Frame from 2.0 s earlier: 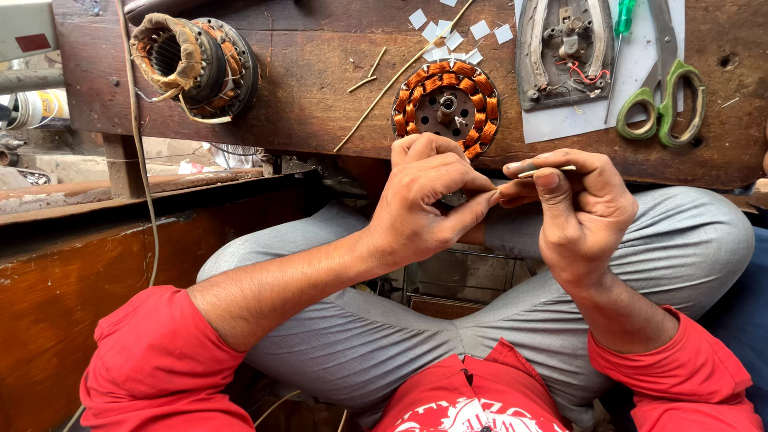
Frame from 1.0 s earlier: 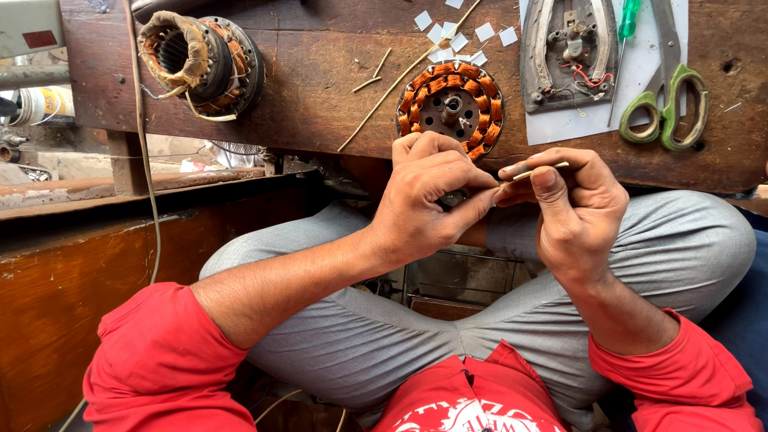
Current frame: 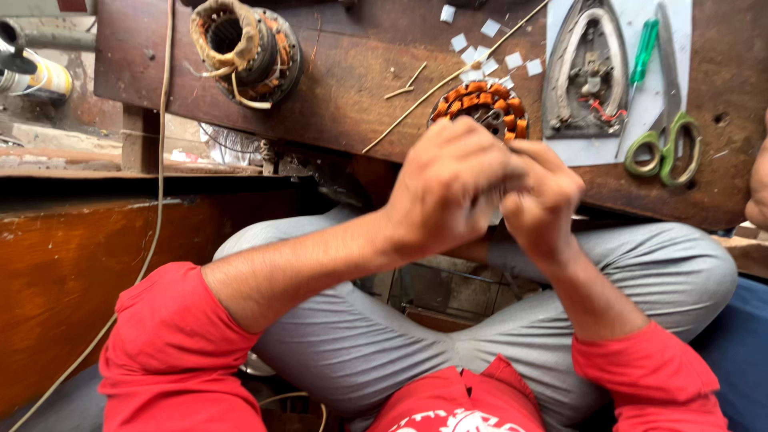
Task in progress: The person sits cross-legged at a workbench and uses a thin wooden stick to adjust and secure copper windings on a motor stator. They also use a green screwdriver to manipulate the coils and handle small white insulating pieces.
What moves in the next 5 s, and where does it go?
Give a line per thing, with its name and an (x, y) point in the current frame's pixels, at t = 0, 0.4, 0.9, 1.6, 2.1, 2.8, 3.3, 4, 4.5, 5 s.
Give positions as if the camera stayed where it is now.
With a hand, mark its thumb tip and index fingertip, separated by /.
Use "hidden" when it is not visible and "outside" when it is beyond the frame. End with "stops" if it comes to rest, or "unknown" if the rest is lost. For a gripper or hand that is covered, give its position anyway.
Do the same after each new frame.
short thin cream stick: (530, 172) (530, 166) (531, 160) (563, 173) (545, 178) (556, 167) (528, 167) (513, 167) (516, 173) (516, 177)
left hand: (500, 192)/(513, 176) (474, 111)/(471, 105) (502, 179)/(514, 153) (510, 203)/(509, 195) (512, 204)/(511, 196) (513, 190)/(514, 159) (511, 183)/(507, 172) (493, 187)/(490, 169) (500, 187)/(504, 142) (495, 190)/(492, 177)
right hand: (503, 182)/(500, 156) (472, 174)/(476, 158) (520, 168)/(525, 160) (575, 181)/(567, 171) (562, 183)/(558, 174) (549, 179)/(547, 166) (535, 172)/(531, 166) (523, 171)/(527, 158) (531, 176)/(532, 162) (531, 176)/(530, 166)

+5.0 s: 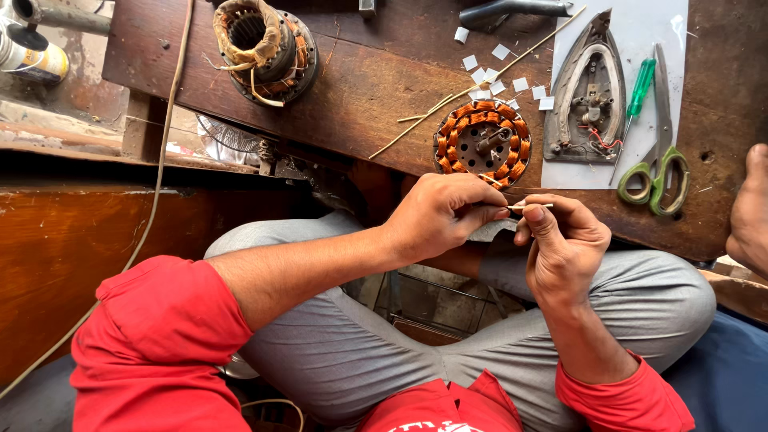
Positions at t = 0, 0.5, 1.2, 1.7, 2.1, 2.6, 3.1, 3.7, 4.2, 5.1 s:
copper-wound fan stator: (482, 144) (482, 144) (482, 144) (482, 144) (494, 149) (487, 143) (484, 149) (487, 139) (484, 138) (499, 133)
green screwdriver: (632, 115) (632, 115) (632, 115) (632, 115) (632, 115) (657, 95) (583, 179) (600, 191) (628, 184) (677, 124)
short thin cream stick: (529, 206) (531, 202) (512, 197) (498, 193) stops
short thin cream stick: (412, 119) (412, 119) (412, 119) (412, 119) (412, 119) (412, 119) (412, 119) (412, 119) (412, 119) (432, 108)
left hand: (503, 217)/(500, 204) (497, 213)/(500, 200) (501, 231)/(504, 219) (497, 152)/(496, 84) (504, 150)/(511, 126) (462, 145)/(466, 113) (442, 125)/(450, 99) (459, 191)/(479, 170) (459, 197)/(485, 185) (423, 110)/(420, 102)
right hand: (535, 207)/(533, 198) (533, 207)/(534, 194) (499, 215)/(504, 206) (526, 177)/(536, 167) (636, 162)/(641, 148) (657, 112)/(660, 102) (542, 176)/(568, 164) (557, 183)/(582, 175) (584, 177)/(615, 170) (671, 150)/(693, 137)

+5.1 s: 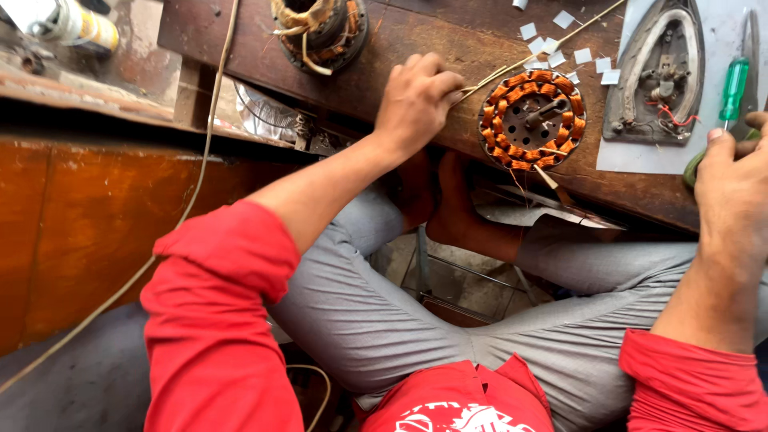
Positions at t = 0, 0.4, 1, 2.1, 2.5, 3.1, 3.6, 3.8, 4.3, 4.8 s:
green screwdriver: (728, 116) (719, 123) (717, 129) (710, 121) stops
short thin cream stick: (468, 89) (493, 74) hidden hidden hidden hidden (569, 176) (614, 175) (628, 176) (623, 178)
left hand: (459, 90)/(457, 82) (478, 76)/(474, 76) (477, 66)/(475, 65) (502, 201)/(510, 186) (507, 210)/(531, 193) (539, 187)/(578, 152) (544, 184)/(562, 161) (542, 174)/(541, 165) (564, 189)/(560, 182) (565, 191)/(562, 184)
right hand: (720, 144)/(746, 131) (707, 144)/(734, 132) (709, 148)/(745, 136) (584, 181)/(590, 179) (565, 169)/(571, 161) (552, 174)/(558, 163) (553, 183)/(562, 173) (594, 182)/(601, 172) (628, 185)/(618, 173) (619, 186)/(616, 173)

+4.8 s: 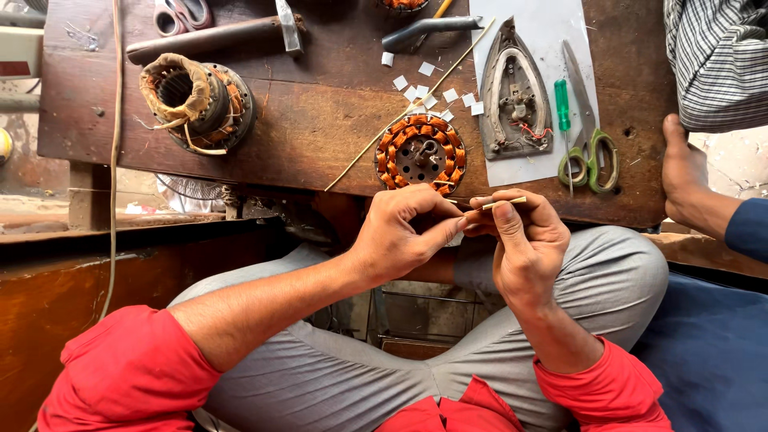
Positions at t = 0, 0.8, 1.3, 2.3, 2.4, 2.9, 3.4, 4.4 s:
short thin cream stick: (504, 203) (481, 211) (467, 207) (429, 207) stops
small white insulating square: (478, 108) (478, 108) (478, 108) (469, 109) (466, 114) (441, 153) hidden hidden
left hand: (461, 225)/(457, 218) (463, 224)/(458, 205) (440, 225)/(437, 206) (321, 138)/(315, 122) (326, 138)/(319, 122) (432, 165)/(429, 154) (433, 166)/(439, 156) (442, 163)/(450, 145)
right hand: (505, 208)/(500, 197) (485, 210)/(481, 197) (463, 214)/(460, 200) (473, 114)/(474, 103) (472, 114)/(472, 106) (468, 166)/(452, 143) (451, 189)/(454, 155) outside

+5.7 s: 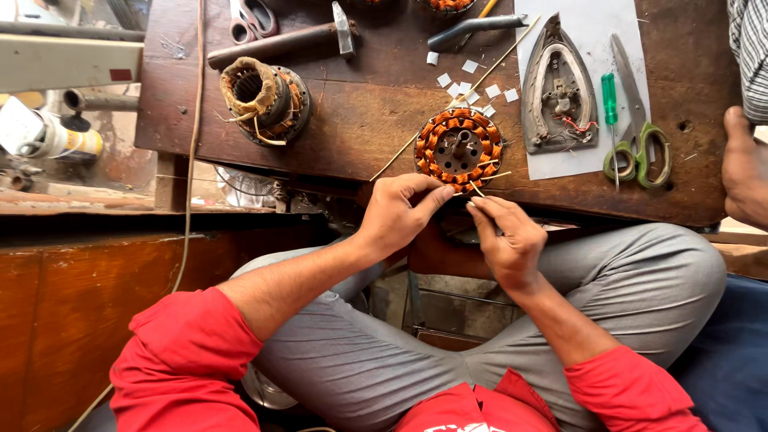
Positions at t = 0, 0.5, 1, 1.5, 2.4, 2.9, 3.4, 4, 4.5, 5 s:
copper-wound fan stator: (458, 149) (458, 149) (475, 155) (475, 155) (476, 155) (453, 153) stops
short thin cream stick: (478, 190) (493, 201) (507, 190) (504, 183) (492, 184) (483, 187) (483, 187) (483, 187) hidden hidden
small white insulating square: hidden hidden hidden hidden hidden hidden hidden hidden (461, 165) (474, 179)
left hand: (447, 193)/(444, 189) (463, 213)/(462, 148) (477, 206)/(479, 142) (479, 207)/(479, 141) (478, 203)/(480, 139) (440, 208)/(456, 122) (412, 139)/(408, 113) (428, 138)/(425, 120) (459, 161)/(455, 160) (467, 196)/(487, 174)
right hand: (472, 207)/(479, 197) (482, 200)/(490, 194) (501, 196)/(506, 193) (493, 195)/(499, 188) (501, 208)/(490, 183) (518, 97)/(513, 84) (515, 85)/(514, 80) (508, 77)/(507, 64) (462, 176)/(469, 141) (496, 176)/(501, 159)

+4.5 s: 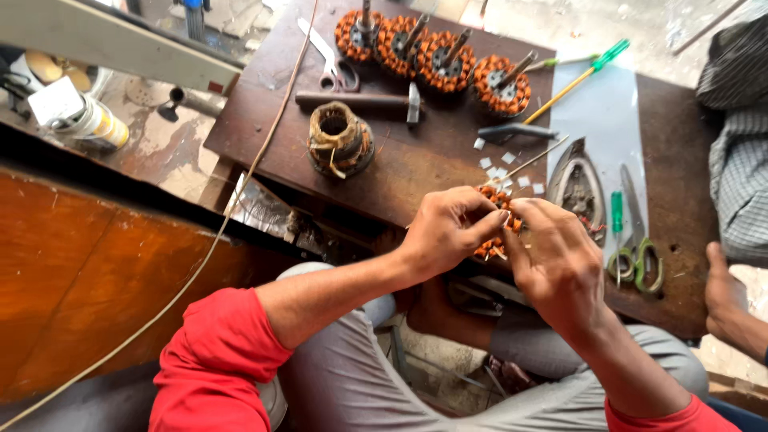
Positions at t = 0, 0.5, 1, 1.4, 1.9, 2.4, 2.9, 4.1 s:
small white insulating square: (505, 217) (512, 231) (502, 237) (495, 240) (488, 244) (498, 237) (505, 239) hidden
left hand: (501, 214)/(495, 214) (506, 244)/(525, 229) (528, 265)/(536, 235) (502, 255)/(492, 249) (481, 240)/(475, 237) (510, 298)/(511, 283) (443, 167)/(445, 164) (483, 149)/(483, 140)
right hand: (507, 225)/(522, 198) (530, 233)/(538, 219) (530, 248)/(539, 234) (554, 253)/(560, 252) (491, 249)/(497, 242) (499, 248)/(507, 239) (506, 244)/(511, 244) (513, 263)/(502, 226)

